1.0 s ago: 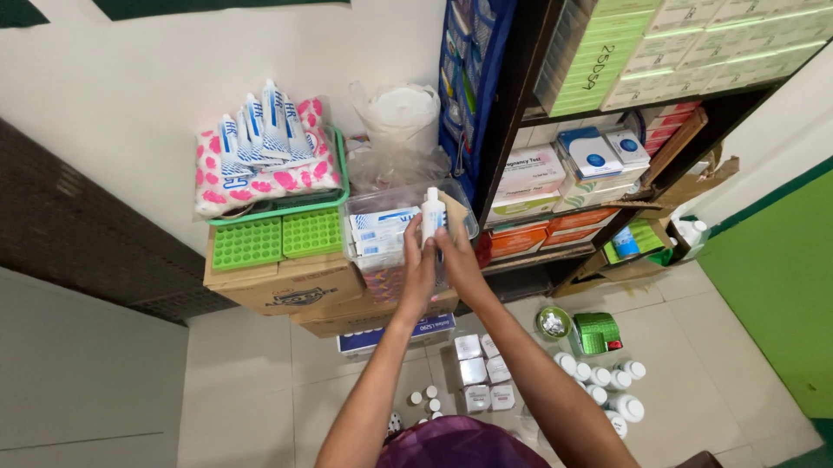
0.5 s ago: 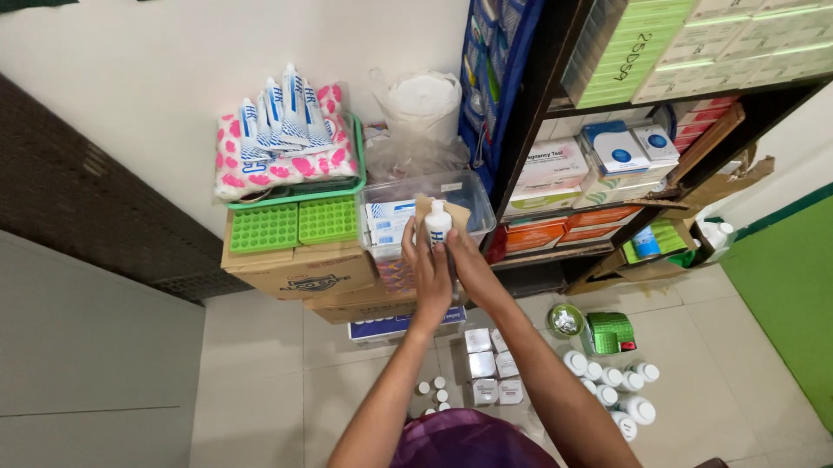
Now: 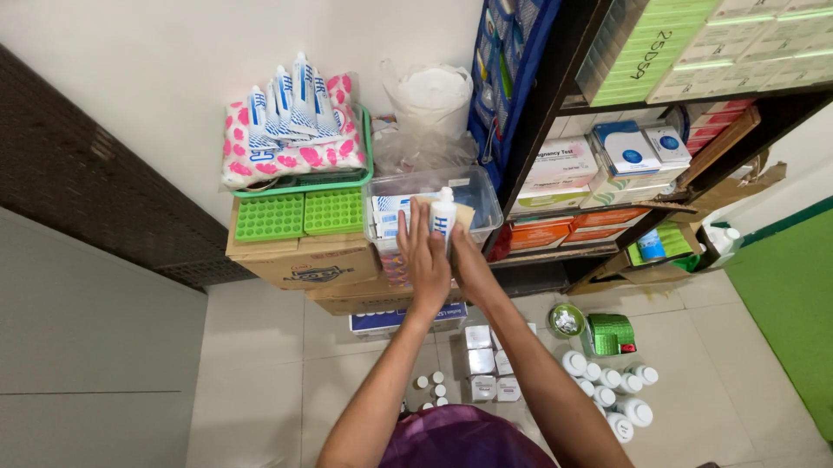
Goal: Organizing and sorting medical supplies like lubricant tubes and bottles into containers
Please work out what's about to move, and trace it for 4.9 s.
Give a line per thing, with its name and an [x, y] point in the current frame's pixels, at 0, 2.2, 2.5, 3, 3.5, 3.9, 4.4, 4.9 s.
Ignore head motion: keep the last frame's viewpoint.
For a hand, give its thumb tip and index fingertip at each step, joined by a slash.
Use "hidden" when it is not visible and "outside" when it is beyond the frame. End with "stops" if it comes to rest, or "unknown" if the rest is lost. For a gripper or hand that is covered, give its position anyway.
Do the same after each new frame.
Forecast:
folded brown paper towel: [461, 217] [467, 295] [471, 301] [499, 297] [499, 274] [447, 223] [460, 217] [470, 229]
white and blue HR lubricant tube: [442, 221] [292, 78] [290, 91] stops
white and blue HR lubricant tube: hidden [427, 224] [427, 224] [427, 216] [392, 157] [424, 215] [460, 283] [449, 221]
left hand: [434, 231]/[426, 204] [323, 105]/[296, 84] [420, 210]/[426, 196] [425, 223]/[425, 209] [378, 151]/[389, 141] [435, 230]/[470, 219] [442, 218]/[463, 217] [443, 206]/[450, 210]
right hand: [449, 235]/[439, 231] [495, 304]/[478, 290] [499, 305]/[477, 293] [523, 300]/[505, 290] [522, 272]/[504, 265] [431, 254]/[438, 208] [442, 253]/[451, 203] [450, 238]/[463, 206]

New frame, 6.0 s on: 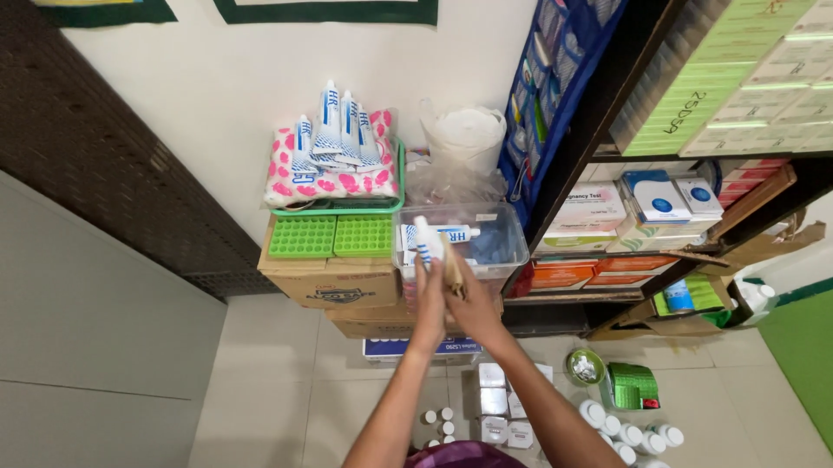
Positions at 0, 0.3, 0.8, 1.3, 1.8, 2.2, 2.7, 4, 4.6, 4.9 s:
folded brown paper towel: [452, 269] [423, 306] [440, 314] [441, 319] [442, 325] [468, 340] [524, 347] [493, 255] [491, 282] [473, 255]
white and blue HR lubricant tube: [429, 250] [385, 256] [305, 159] [318, 123] [308, 116] [309, 125] stops
white and blue HR lubricant tube: [445, 235] [445, 235] [445, 235] [445, 235] [445, 235] [446, 236] [453, 214] [474, 268] [470, 271] [453, 261]
left hand: [435, 248]/[421, 247] [379, 243]/[378, 241] [311, 168]/[292, 154] [325, 126]/[319, 123] [339, 133]/[324, 117] [453, 246]/[455, 233] [457, 224]/[449, 203] [479, 262]/[476, 253] [468, 283]/[465, 261] [461, 287]/[438, 255]
right hand: [441, 287]/[448, 250] [419, 325]/[412, 286] [448, 328]/[449, 306] unknown

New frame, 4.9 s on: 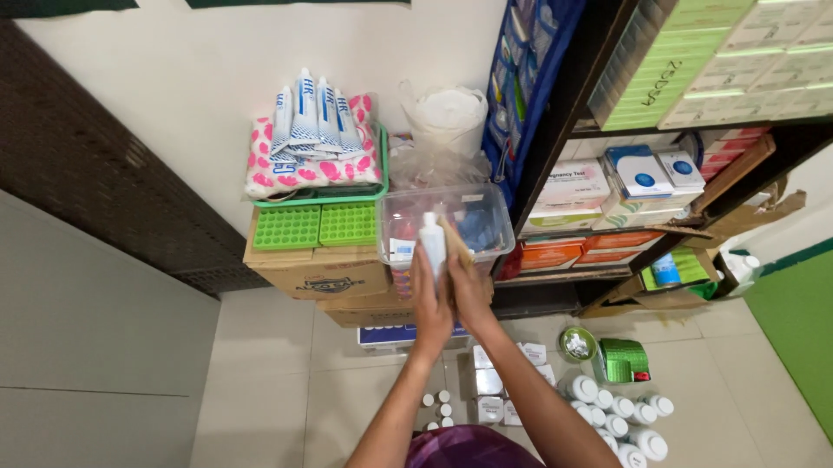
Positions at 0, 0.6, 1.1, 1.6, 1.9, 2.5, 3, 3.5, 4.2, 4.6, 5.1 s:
folded brown paper towel: [454, 242] [420, 260] [461, 327] [490, 342] [491, 347] [506, 351] [525, 354] [520, 281] [450, 251] [477, 245] [476, 213]
white and blue HR lubricant tube: [433, 250] [402, 244] [322, 231] [333, 209] stops
white and blue HR lubricant tube: [402, 250] [402, 250] [402, 250] [402, 250] [443, 246] [446, 244] [448, 200] [465, 203] [448, 212] [457, 236] [463, 253]
left hand: [444, 274]/[420, 243] [406, 248]/[384, 238] [307, 233]/[306, 224] [349, 216]/[329, 210] [429, 250]/[446, 238] [431, 256]/[443, 235] [432, 216]/[437, 193] [454, 191]/[443, 165] [435, 214]/[429, 197] [444, 214]/[446, 201] [457, 248]/[440, 219]
right hand: [442, 247]/[447, 248] [415, 274]/[414, 239] [473, 322]/[469, 325] [501, 336]/[489, 341] [502, 341]/[492, 345] [518, 347]/[503, 347] [538, 351]/[523, 348] [514, 293]/[516, 269] [450, 271]/[453, 220] [467, 254]/[457, 243] [468, 235]/[469, 212]

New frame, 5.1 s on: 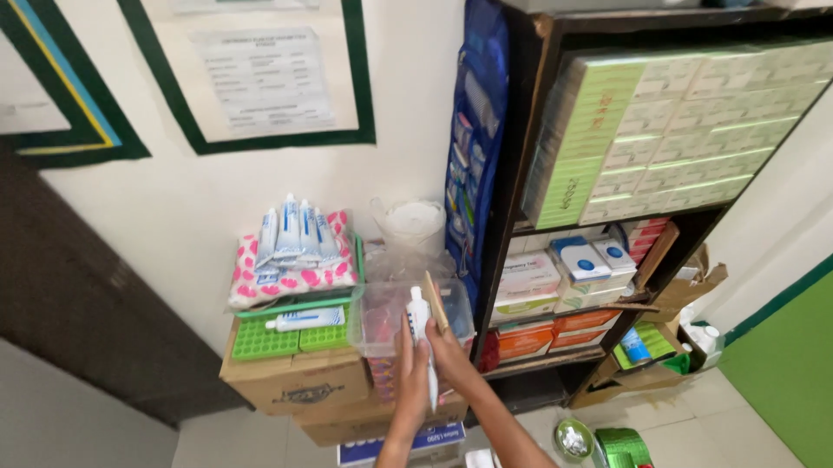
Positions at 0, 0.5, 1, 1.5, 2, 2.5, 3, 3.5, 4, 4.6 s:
folded brown paper towel: [436, 303] [422, 330] [396, 372] [424, 345] [428, 337] [409, 364] [396, 372] [383, 395] outside outside
white and blue HR lubricant tube: [422, 338] [418, 348] [392, 344] [407, 359] [412, 361] [411, 360] [376, 371] [344, 365] [328, 311] [331, 307]
left hand: [421, 336]/[405, 311] [415, 352]/[409, 328] [379, 347]/[395, 340] [400, 365]/[387, 337] [408, 397]/[406, 384] [392, 383]/[382, 385] [391, 373]/[371, 359] [332, 346]/[322, 330] [342, 314]/[352, 290] [338, 339]/[339, 309]
right hand: [429, 323]/[430, 303] [422, 363]/[417, 314] [390, 396]/[385, 346] [386, 361]/[404, 332] [409, 349]/[407, 343] [385, 380]/[398, 361] [373, 381]/[377, 370] [366, 421]/[374, 394] outside outside

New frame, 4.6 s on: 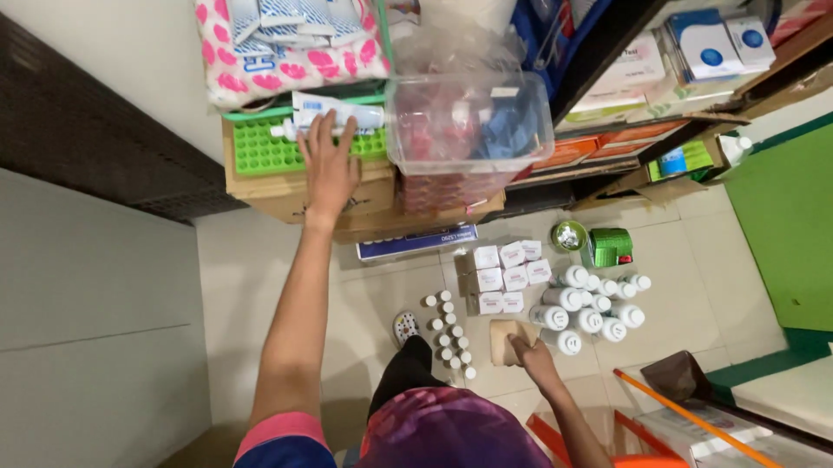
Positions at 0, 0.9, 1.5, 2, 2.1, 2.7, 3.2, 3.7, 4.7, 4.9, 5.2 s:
folded brown paper towel: [512, 342] [416, 282] [405, 231] [449, 190] [455, 185] [458, 160] [422, 140] [445, 104] [589, 120] [583, 124] [547, 118]
white and blue HR lubricant tube: [341, 114] [351, 120] [351, 120] [346, 131] [344, 134] [342, 122] [339, 126] [372, 128] [522, 121] [517, 126] [481, 136]
left hand: [354, 159]/[353, 119] [317, 209]/[307, 190] [313, 158]/[309, 135] [333, 151]/[324, 117] [331, 154]/[320, 119] [328, 146]/[316, 115] [319, 150]/[311, 119] [361, 154]/[341, 119] [392, 131]/[379, 111] [396, 131]/[378, 110] [398, 114]/[383, 101]
right hand: [512, 338]/[511, 352] [420, 286]/[414, 292] [407, 238]/[404, 242] [451, 196]/[456, 182] [457, 189]/[462, 176] [459, 160]/[459, 155] [423, 152]/[425, 149] [436, 109]/[440, 101] [577, 121]/[576, 129] [569, 128]/[576, 127] [536, 125]/[547, 117]

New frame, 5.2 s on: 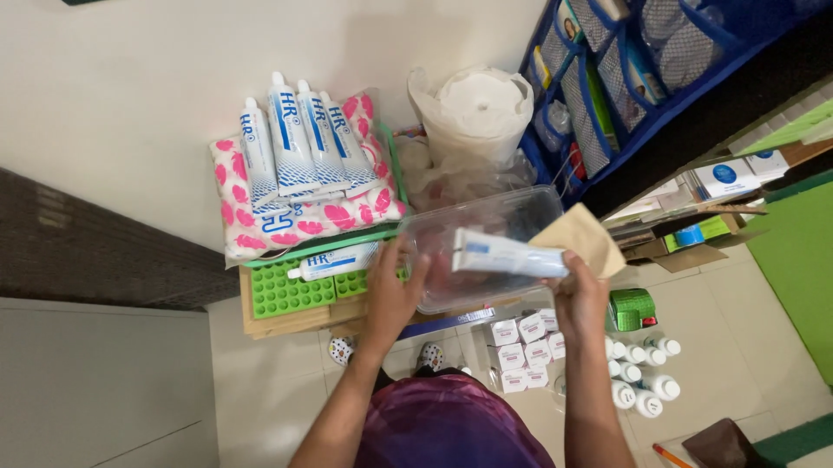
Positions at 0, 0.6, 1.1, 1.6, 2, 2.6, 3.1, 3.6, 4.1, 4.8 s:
folded brown paper towel: [581, 243] [506, 263] [520, 291] [537, 301] [551, 321] [527, 346] [550, 332] [649, 416] [496, 392] [494, 386]
white and blue HR lubricant tube: [510, 256] [325, 293] [358, 250] stops
clear plastic container: [485, 248] [493, 246] [493, 246] [493, 247] [504, 284] [522, 354] [507, 338] [365, 439] outside [480, 449]
left hand: [427, 258]/[410, 235] [293, 292]/[304, 299] [346, 249]/[319, 237] [432, 283]/[418, 277] [432, 285]/[422, 288] [447, 335]/[447, 265] [420, 359]/[416, 266] [259, 408]/[182, 345] outside/[297, 341] outside/[372, 344]
right hand: [569, 251]/[579, 239] [504, 270]/[504, 261] [513, 298]/[518, 288] [536, 307]/[537, 299] [546, 326]/[543, 317] [500, 368]/[545, 333] [542, 344]/[542, 327] [668, 466]/outside [463, 415]/[483, 378] [466, 391]/[457, 374]

